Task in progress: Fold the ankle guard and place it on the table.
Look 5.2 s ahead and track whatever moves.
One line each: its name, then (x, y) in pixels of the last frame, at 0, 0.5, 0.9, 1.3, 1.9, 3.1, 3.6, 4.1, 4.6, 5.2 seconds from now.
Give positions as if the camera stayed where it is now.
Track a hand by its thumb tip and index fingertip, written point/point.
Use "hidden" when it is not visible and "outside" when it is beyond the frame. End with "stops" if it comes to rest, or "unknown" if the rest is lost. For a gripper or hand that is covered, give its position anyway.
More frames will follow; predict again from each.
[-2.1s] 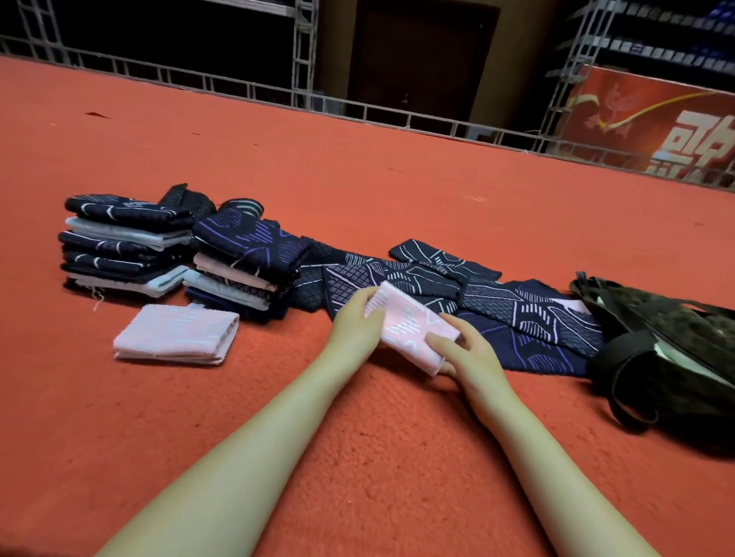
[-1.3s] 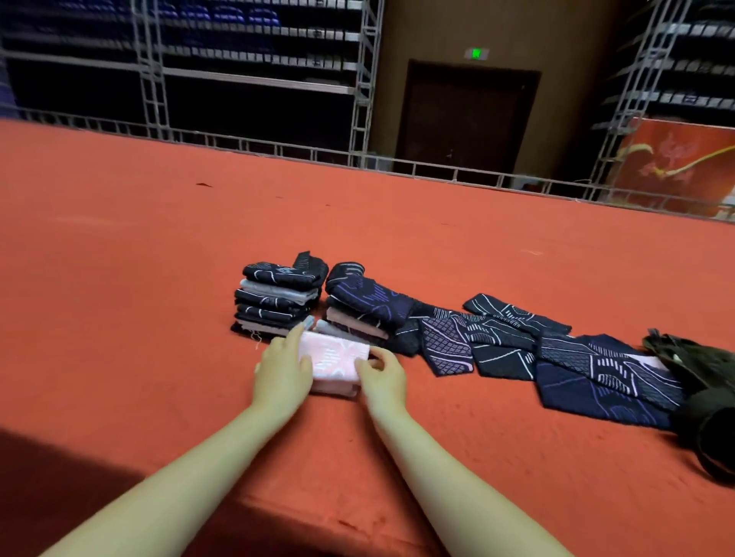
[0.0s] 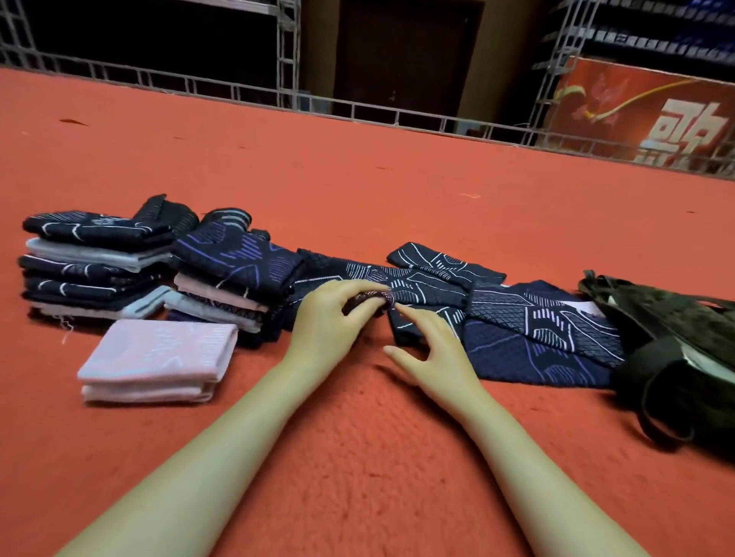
black knit guard with pink lattice pattern: (372, 303) (385, 310) (399, 302) (381, 311) (419, 324) (395, 351) (402, 351) (395, 356) (380, 352) (394, 361)
left hand: (380, 297)/(388, 286) (384, 266)/(403, 256) (358, 249)/(371, 239) (335, 263)/(344, 254) (338, 267)/(350, 261) (375, 334)/(379, 310) (395, 351)/(389, 320) (383, 307)/(404, 321) (355, 336)/(361, 302) (374, 310)/(379, 271)
right hand: (383, 348)/(393, 302) (402, 322)/(398, 295) (450, 303)/(436, 288) (430, 343)/(417, 304) (510, 288)/(502, 287) (406, 364)/(404, 325) (421, 347)/(428, 320) (405, 348)/(391, 323) (388, 357)/(400, 320) (417, 360)/(390, 321)

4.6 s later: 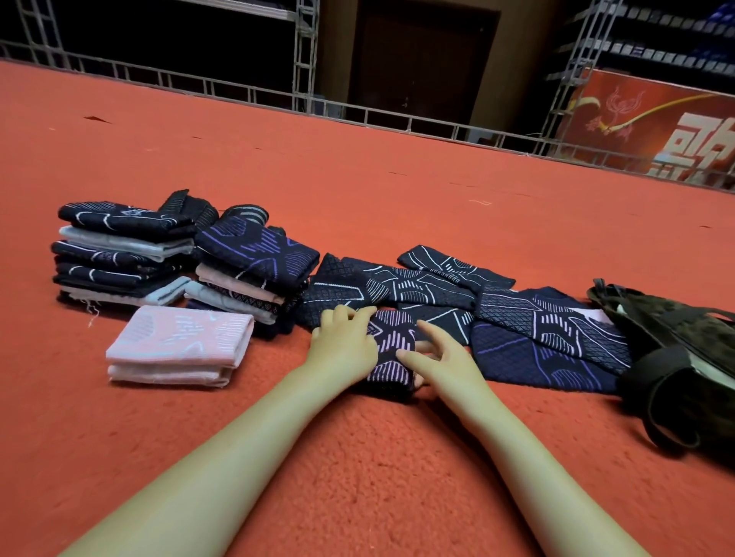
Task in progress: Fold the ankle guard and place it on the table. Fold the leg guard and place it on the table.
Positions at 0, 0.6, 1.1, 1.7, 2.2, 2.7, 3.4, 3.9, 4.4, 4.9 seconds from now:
black knit guard with pink lattice pattern: (389, 348) (403, 356) (404, 335) (306, 347) (200, 331) (201, 334) (167, 332) stops
black knit guard with white line pattern: (348, 287) (348, 287) (348, 287) (348, 287) (348, 287) (348, 287) (349, 284) (379, 280) (421, 365) (402, 355)
left hand: (366, 331)/(372, 299) (385, 305)/(391, 268) (374, 297)/(385, 285) (264, 331)/(271, 303) (140, 314)/(154, 287) (169, 295)/(190, 277) (324, 318)/(327, 301) (329, 318)/(333, 297) (406, 321)/(411, 302) (364, 298)/(374, 291)
right hand: (397, 352)/(409, 317) (426, 355)/(401, 317) (409, 347)/(426, 310) (331, 351)/(344, 330) (221, 329)/(228, 332) (278, 335)/(286, 328) (374, 293)/(385, 272) (418, 253)/(410, 252) (445, 318)/(439, 316) (455, 319)/(463, 336)

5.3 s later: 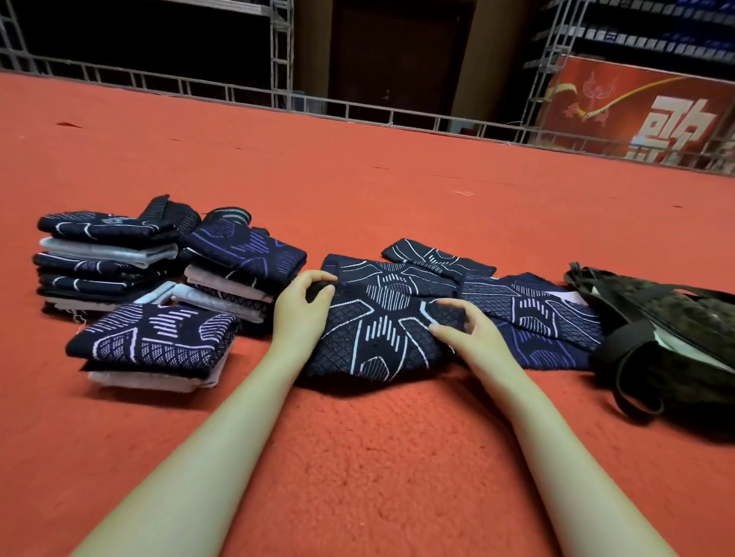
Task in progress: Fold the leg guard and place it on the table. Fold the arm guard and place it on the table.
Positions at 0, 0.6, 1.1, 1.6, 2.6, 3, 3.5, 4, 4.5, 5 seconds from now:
black knit guard with white line pattern: (377, 333) (391, 348) (378, 356) (381, 351) (397, 347) (386, 348) (386, 344) (393, 323) (218, 278) (196, 315)
left hand: (329, 286)/(337, 279) (342, 306)/(344, 290) (358, 323)/(371, 318) (374, 323)/(378, 300) (393, 315)/(407, 319) (370, 321)/(364, 286) (363, 317)/(356, 276) (355, 307)/(347, 277) (145, 253)/(130, 213) (158, 301)/(163, 277)
right hand: (429, 328)/(432, 304) (443, 338)/(442, 330) (401, 345)/(396, 321) (389, 346)/(388, 324) (408, 332)/(396, 309) (384, 336)/(400, 307) (398, 344)/(392, 308) (393, 337)/(397, 325) (226, 298)/(236, 290) (267, 326)/(274, 320)

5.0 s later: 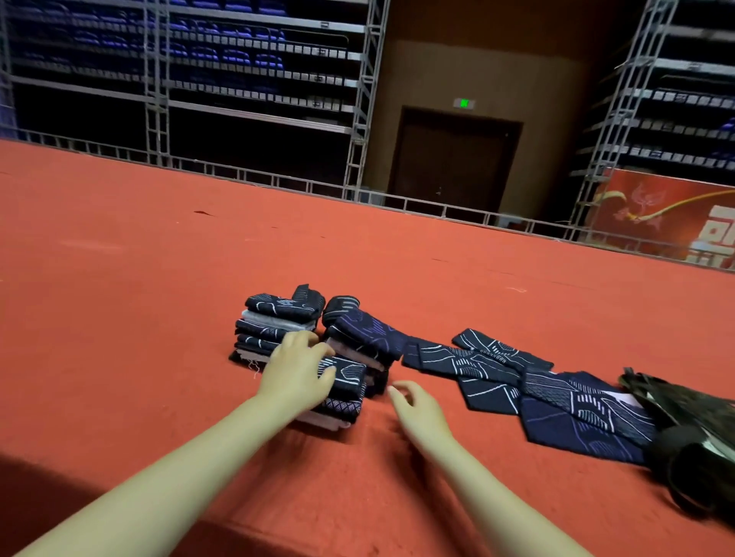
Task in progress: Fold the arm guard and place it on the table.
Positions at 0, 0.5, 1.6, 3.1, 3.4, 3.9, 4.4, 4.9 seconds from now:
dark knit guard with lilac stripes: (590, 405) (590, 405) (544, 394) (486, 421) (482, 419) (481, 421) (497, 413) (477, 414)
left hand: (334, 362)/(332, 347) (477, 420)/(484, 412) (522, 376)/(531, 367) (457, 397)/(465, 385) (468, 394)/(474, 387) (469, 408)/(469, 384) (483, 408)/(485, 390) (466, 380)/(483, 389)
right hand: (390, 388)/(390, 385) (577, 449)/(584, 440) (563, 392)/(556, 383) (531, 390)/(514, 390) (494, 419)/(490, 395) (488, 416)/(492, 393) (504, 398)/(506, 380) (483, 419)/(480, 391)

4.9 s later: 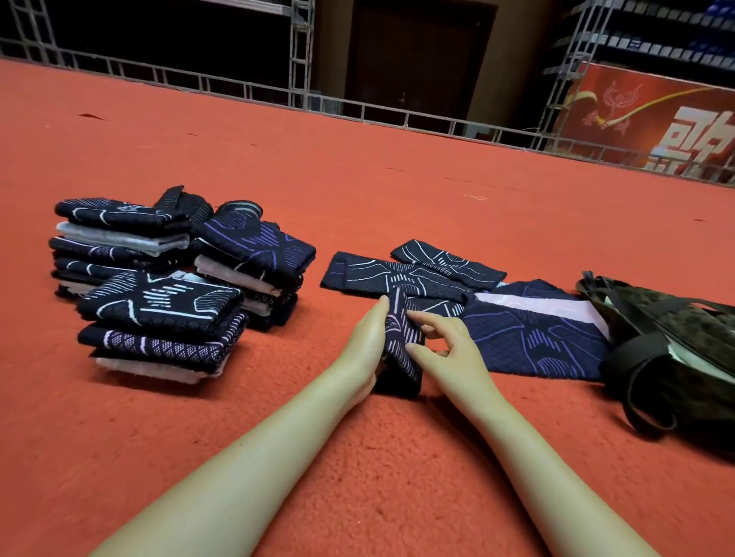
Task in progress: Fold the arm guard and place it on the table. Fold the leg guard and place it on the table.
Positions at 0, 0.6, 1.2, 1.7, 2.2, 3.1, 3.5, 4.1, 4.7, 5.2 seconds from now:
dark knit guard with lilac stripes: (399, 342) (393, 345) (410, 349) (399, 338) (197, 240) (162, 293) stops
navy knit guard with purple pattern: (537, 343) (537, 343) (537, 343) (537, 343) (537, 343) (537, 343) (541, 339) (485, 331) (452, 318) (460, 355)
left hand: (388, 299)/(411, 309) (366, 330)/(372, 300) (390, 324)/(400, 300) (373, 328)/(369, 291) (146, 214)/(142, 168) (308, 297)/(319, 286) (437, 361)/(446, 346) (435, 314)/(448, 304) (376, 269)/(390, 264) (375, 293)/(387, 285)
right hand: (407, 347)/(404, 312) (398, 352)/(408, 315) (432, 338)/(421, 308) (413, 347)/(419, 320) (240, 255)/(258, 225) (479, 364)/(481, 348) (506, 369)/(499, 352) (466, 324)/(464, 309) (515, 329)/(511, 329) (523, 326)/(523, 312)

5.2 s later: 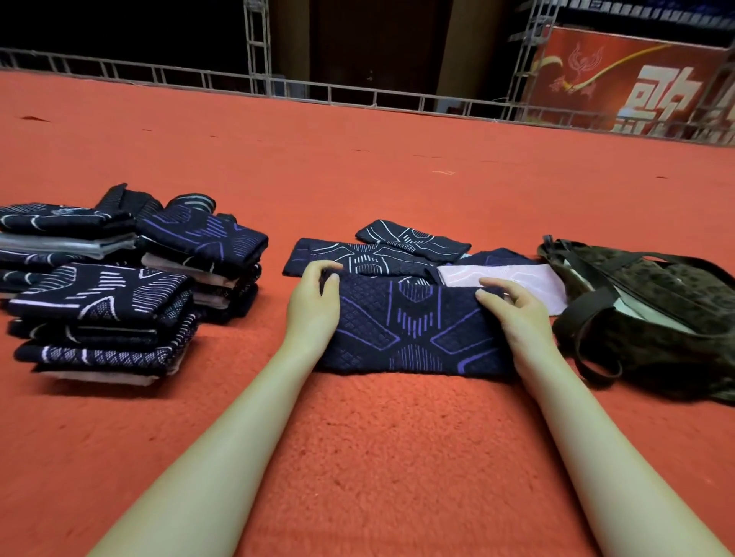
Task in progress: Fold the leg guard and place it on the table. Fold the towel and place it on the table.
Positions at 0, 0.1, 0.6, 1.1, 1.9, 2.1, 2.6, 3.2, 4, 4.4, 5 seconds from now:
navy knit guard with purple pattern: (413, 326) (407, 328) (407, 328) (389, 334) (397, 330) (411, 321) (390, 332) (376, 332) (377, 322) (236, 252) (84, 280)
left hand: (331, 274)/(342, 266) (329, 278)/(336, 268) (373, 302)/(377, 291) (378, 309)/(384, 299) (388, 318)/(387, 294) (404, 319)/(401, 294) (385, 284)/(400, 293) (358, 303)/(353, 282) (348, 301)/(348, 277) (210, 231)/(215, 187) (74, 261)/(87, 243)
right hand: (478, 293)/(478, 280) (470, 303)/(478, 279) (460, 293)/(461, 283) (417, 326)/(414, 307) (411, 327)/(423, 291) (421, 310)/(432, 278) (404, 329)/(396, 298) (389, 339)/(387, 300) (397, 338)/(401, 307) (286, 268)/(305, 240) (162, 269)/(196, 257)

